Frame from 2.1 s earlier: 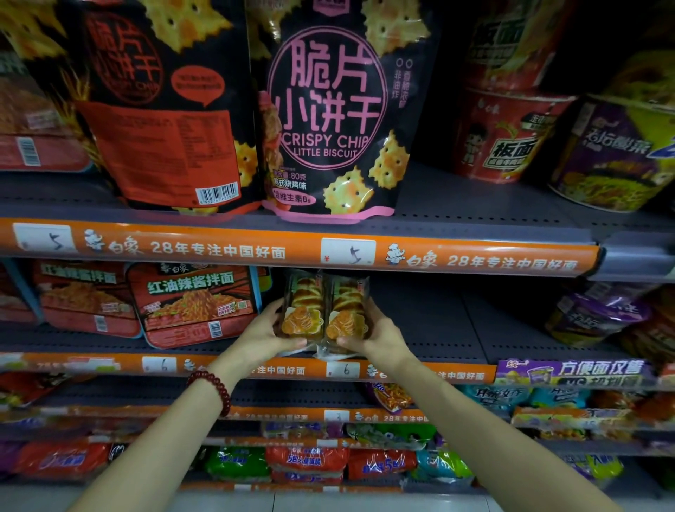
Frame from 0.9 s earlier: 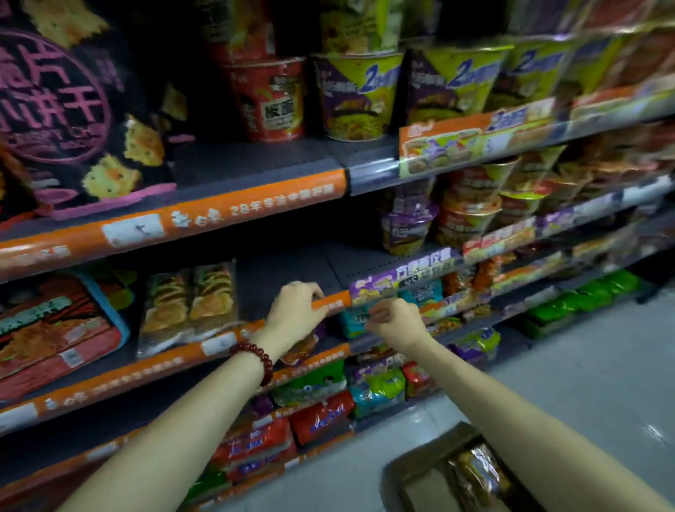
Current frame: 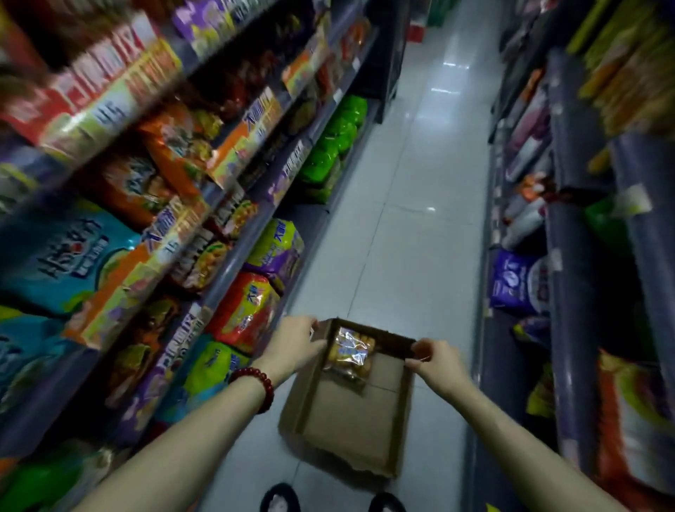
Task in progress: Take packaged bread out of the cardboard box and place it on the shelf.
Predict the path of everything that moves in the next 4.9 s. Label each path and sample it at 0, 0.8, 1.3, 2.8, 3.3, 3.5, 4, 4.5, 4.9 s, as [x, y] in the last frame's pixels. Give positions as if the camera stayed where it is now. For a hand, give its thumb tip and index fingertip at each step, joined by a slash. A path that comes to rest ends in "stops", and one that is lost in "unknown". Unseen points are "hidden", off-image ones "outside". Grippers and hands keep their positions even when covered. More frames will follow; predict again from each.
clear bag of sponge cakes with blue lettering: [350, 354] [350, 354] [344, 353] [380, 371] [385, 371] [390, 368] [396, 345] [317, 238] outside
clear bag of sponge cakes with blue lettering: hidden hidden hidden [348, 361] [351, 361] [348, 357] [313, 331] [149, 277] outside
left hand: [325, 336]/[318, 327] [344, 355]/[341, 345] [338, 356]/[336, 346] [350, 367]/[336, 347] [358, 363]/[340, 344] [355, 361]/[337, 339] [316, 339]/[295, 304] [142, 301]/[113, 244] outside
right hand: [406, 362]/[411, 349] [368, 364]/[372, 359] [354, 344]/[362, 349] [384, 362]/[401, 359] [389, 362]/[404, 358] [398, 361]/[410, 355] [415, 340]/[414, 327] [348, 211]/[348, 215] outside/[63, 161]

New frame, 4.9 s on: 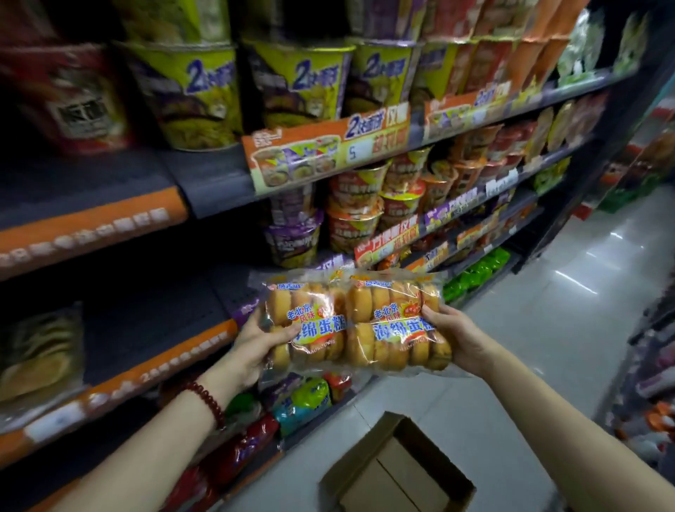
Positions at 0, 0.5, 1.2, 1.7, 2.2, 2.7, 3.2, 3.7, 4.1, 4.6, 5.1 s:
narrow clear pack of sliced pastry: [37, 361] [37, 361] [37, 361] [37, 361] [37, 361] [37, 361] [37, 361] [37, 361] [42, 356] [51, 356] [83, 343]
clear bag of sponge cakes with blue lettering: [399, 322] [274, 286] [256, 274] [253, 280] [213, 279] [197, 289] [188, 288] [179, 288] stops
clear bag of sponge cakes with blue lettering: [304, 322] [164, 312] [165, 302] [163, 305] [135, 318] hidden hidden hidden hidden hidden hidden
left hand: [308, 331]/[287, 304] [158, 312]/[145, 299] [172, 285]/[158, 287] [183, 336]/[134, 288] [159, 371]/[126, 327] [149, 347]/[131, 337] [147, 352]/[129, 338] [141, 357]/[118, 325] [39, 391]/[29, 351] outside outside
right hand: [418, 316]/[404, 306] [275, 265]/[270, 269] [252, 249]/[249, 256] [251, 256]/[247, 262] [202, 254]/[206, 256] [188, 269]/[199, 237] [186, 284]/[197, 243] [174, 286]/[188, 248] [134, 297]/[141, 269] outside/[39, 336] [32, 391]/[62, 338]

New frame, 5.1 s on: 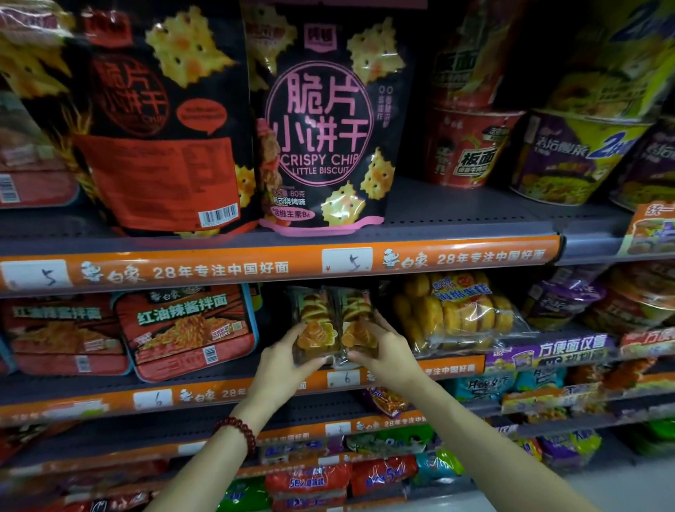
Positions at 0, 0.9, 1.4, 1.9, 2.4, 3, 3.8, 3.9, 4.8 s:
narrow clear pack of sliced pastry: [358, 323] [366, 320] [371, 327] stops
black and red biscuit bag: [153, 121] [153, 121] [153, 121] [153, 121] [182, 141] [127, 140] [106, 147] [116, 152] [176, 134]
black and pink biscuit bag: [322, 121] [322, 121] [322, 121] [322, 121] [326, 134] [319, 132] stops
left hand: [328, 357]/[308, 317] [323, 341]/[315, 314] [290, 294]/[274, 260] [108, 180]/[79, 141] [135, 173]/[75, 140] [57, 203]/outside outside/[40, 106] [49, 139]/[38, 106] [130, 96]/[139, 110]
right hand: [346, 349]/[360, 316] [355, 331]/[359, 317] [356, 281]/[350, 254] [342, 165]/[373, 158] [297, 163]/[400, 115] [301, 163]/[392, 115] [307, 165]/[393, 112] [305, 166]/[393, 112] [304, 166]/[387, 114]

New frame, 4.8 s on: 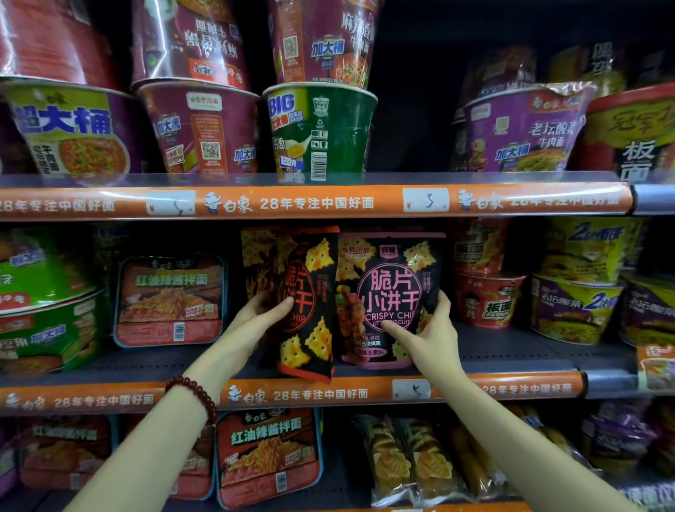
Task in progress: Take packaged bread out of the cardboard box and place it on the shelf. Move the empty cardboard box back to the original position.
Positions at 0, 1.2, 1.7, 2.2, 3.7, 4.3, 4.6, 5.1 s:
black and red biscuit bag: [301, 301] [285, 301] [282, 300] [284, 300] hidden hidden hidden hidden
left hand: [301, 292]/[279, 286] [280, 336]/[236, 278] [277, 341]/[236, 284] [254, 337]/[225, 307] outside outside outside outside
right hand: [381, 321]/[431, 286] [391, 333]/[427, 287] [388, 339]/[419, 296] [394, 339]/[432, 303] outside outside outside outside

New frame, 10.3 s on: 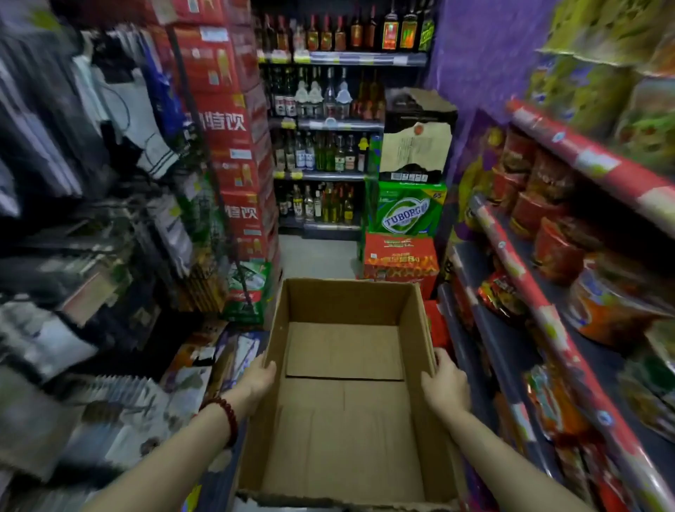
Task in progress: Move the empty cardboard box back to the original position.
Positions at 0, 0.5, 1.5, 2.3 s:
open brown cardboard box: [348, 393] [369, 274] [401, 239] [400, 231]
left hand: [274, 358]/[275, 352] [313, 255]/[307, 257] [366, 228]/[361, 228] [366, 219]/[360, 218]
right hand: [424, 371]/[430, 348] [423, 256]/[429, 245] [440, 229]/[442, 231] [438, 214]/[441, 213]

